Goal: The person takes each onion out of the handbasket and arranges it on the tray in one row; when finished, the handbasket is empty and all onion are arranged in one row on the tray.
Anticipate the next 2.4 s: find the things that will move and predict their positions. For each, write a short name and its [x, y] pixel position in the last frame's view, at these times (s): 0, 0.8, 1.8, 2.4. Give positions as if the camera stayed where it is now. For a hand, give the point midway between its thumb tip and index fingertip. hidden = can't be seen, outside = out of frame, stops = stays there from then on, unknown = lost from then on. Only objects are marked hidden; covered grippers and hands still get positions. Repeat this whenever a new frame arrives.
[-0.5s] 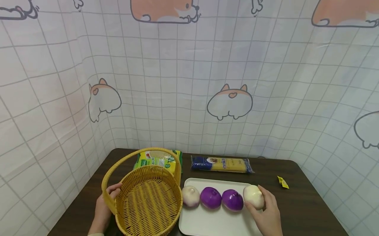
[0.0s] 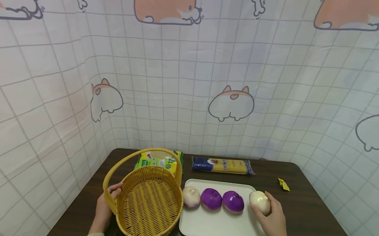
left hand: [124, 181] [125, 181] [125, 181] [112, 175]
right hand: [255, 195] [251, 198] [253, 195] [261, 189]

